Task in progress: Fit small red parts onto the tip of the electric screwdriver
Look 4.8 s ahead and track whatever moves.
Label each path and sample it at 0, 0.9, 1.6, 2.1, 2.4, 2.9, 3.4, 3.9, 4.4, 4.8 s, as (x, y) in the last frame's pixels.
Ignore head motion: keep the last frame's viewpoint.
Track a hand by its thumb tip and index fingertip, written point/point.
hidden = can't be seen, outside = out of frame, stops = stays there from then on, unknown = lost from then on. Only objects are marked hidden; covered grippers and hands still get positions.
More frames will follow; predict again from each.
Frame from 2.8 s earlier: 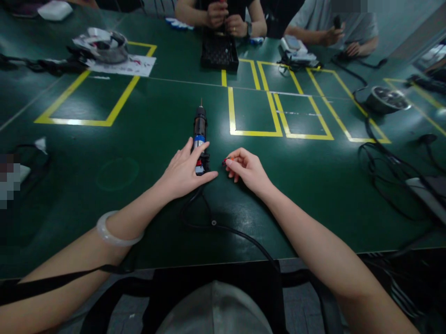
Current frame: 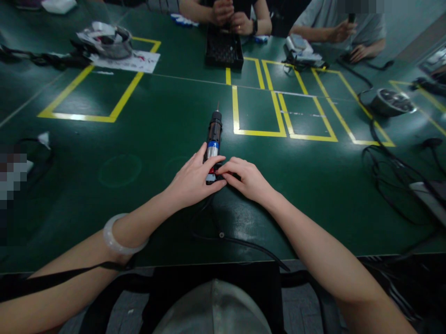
black and blue electric screwdriver: (213, 147) (210, 145) (101, 108) (81, 104) (80, 104) (94, 108) (147, 129) (219, 144) (215, 143) (215, 143)
small red part: (217, 173) (213, 172) (142, 142) (96, 123) (92, 120) (94, 122) (151, 147) (221, 167) (220, 169) (226, 166)
left hand: (224, 181)/(223, 159) (215, 175)/(215, 162) (121, 131)/(113, 124) (113, 131)/(98, 121) (104, 127)/(93, 118) (110, 128)/(86, 124) (158, 151)/(143, 147) (221, 170)/(219, 164) (218, 170)/(219, 168) (221, 177)/(220, 149)
right hand: (224, 175)/(218, 178) (231, 171)/(222, 164) (231, 169)/(224, 168) (231, 169)/(224, 170) (231, 169)/(224, 171) (230, 169)/(224, 171) (230, 170)/(223, 171) (230, 168)/(225, 168) (221, 172)/(222, 168) (226, 172)/(227, 165)

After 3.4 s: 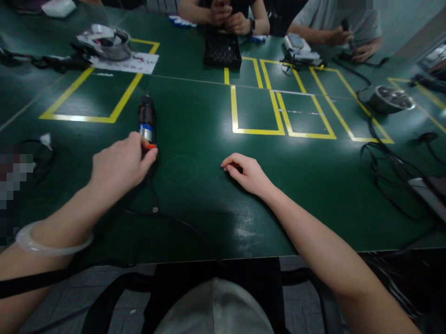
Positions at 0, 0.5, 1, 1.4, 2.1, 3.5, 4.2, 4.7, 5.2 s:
black and blue electric screwdriver: (146, 129) (217, 142) (213, 141) (214, 141) (214, 141) (207, 141) hidden hidden (91, 113)
small red part: (151, 147) (220, 165) (219, 167) (225, 164) (221, 168) (206, 166) hidden hidden (100, 128)
left hand: (157, 150)/(142, 147) (220, 168)/(218, 162) (217, 168)/(218, 166) (220, 175)/(219, 147) (217, 176)/(218, 150) (209, 171)/(209, 157) unknown
right hand: (229, 168)/(222, 169) (229, 166)/(224, 166) (220, 170)/(221, 166) (224, 170)/(226, 163) (221, 173)/(219, 168) (232, 166)/(224, 159) (231, 165)/(223, 160) (229, 165)/(223, 164) (228, 166)/(223, 167)

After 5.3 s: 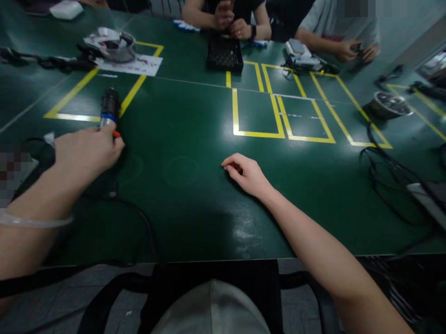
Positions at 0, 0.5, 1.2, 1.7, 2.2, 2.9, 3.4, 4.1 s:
black and blue electric screwdriver: (108, 118) (200, 144) (219, 145) stops
small red part: (117, 134) (208, 164) (233, 164) (228, 167) (225, 170) (219, 171) stops
left hand: (125, 135)/(112, 130) (209, 168)/(204, 153) (221, 176)/(219, 148) (220, 177)/(218, 147) (221, 177)/(219, 147) (220, 177)/(218, 148) (220, 176)/(219, 148) (223, 176)/(222, 151)

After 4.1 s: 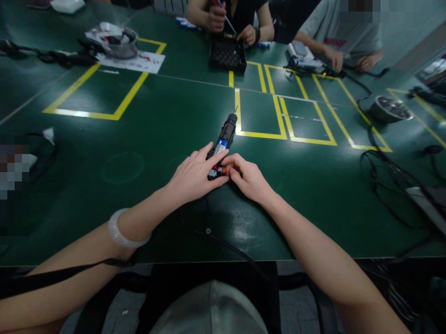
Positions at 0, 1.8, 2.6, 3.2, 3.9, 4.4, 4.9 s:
black and blue electric screwdriver: (222, 145) (101, 104) (143, 126) (222, 145) stops
small red part: (223, 170) (112, 123) hidden hidden (229, 165) (227, 166) (227, 169)
left hand: (225, 176)/(225, 150) (135, 125)/(103, 107) (157, 144)/(141, 137) (227, 169)/(223, 156) (223, 177)/(221, 153) stops

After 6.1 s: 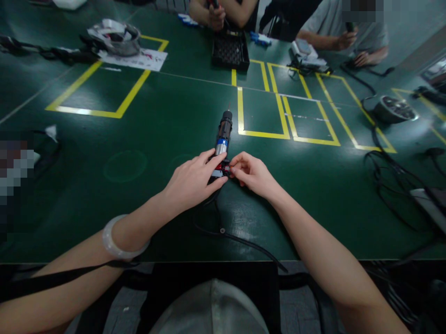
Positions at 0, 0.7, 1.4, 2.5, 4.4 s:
black and blue electric screwdriver: (222, 144) (222, 144) (224, 144) (223, 144) (92, 100)
small red part: (230, 169) (226, 169) (227, 169) (227, 170) (96, 116)
left hand: (224, 176)/(224, 154) (224, 176)/(224, 155) (227, 176)/(227, 153) (227, 176)/(228, 153) (109, 116)/(95, 108)

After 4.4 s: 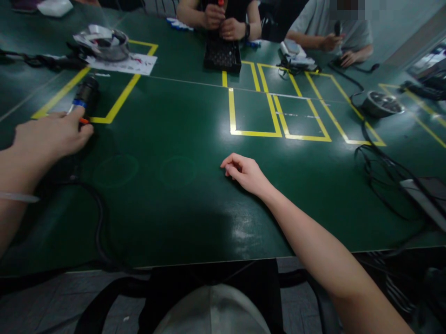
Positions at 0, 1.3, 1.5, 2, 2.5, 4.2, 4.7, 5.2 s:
black and blue electric screwdriver: (79, 106) (215, 146) (214, 146) (214, 146) (214, 146) hidden (72, 108) (83, 112)
small red part: (84, 122) (222, 169) (225, 168) (227, 169) (223, 171) hidden (83, 129) (91, 126)
left hand: (98, 122)/(84, 114) (224, 175)/(219, 155) (224, 177)/(215, 151) stops

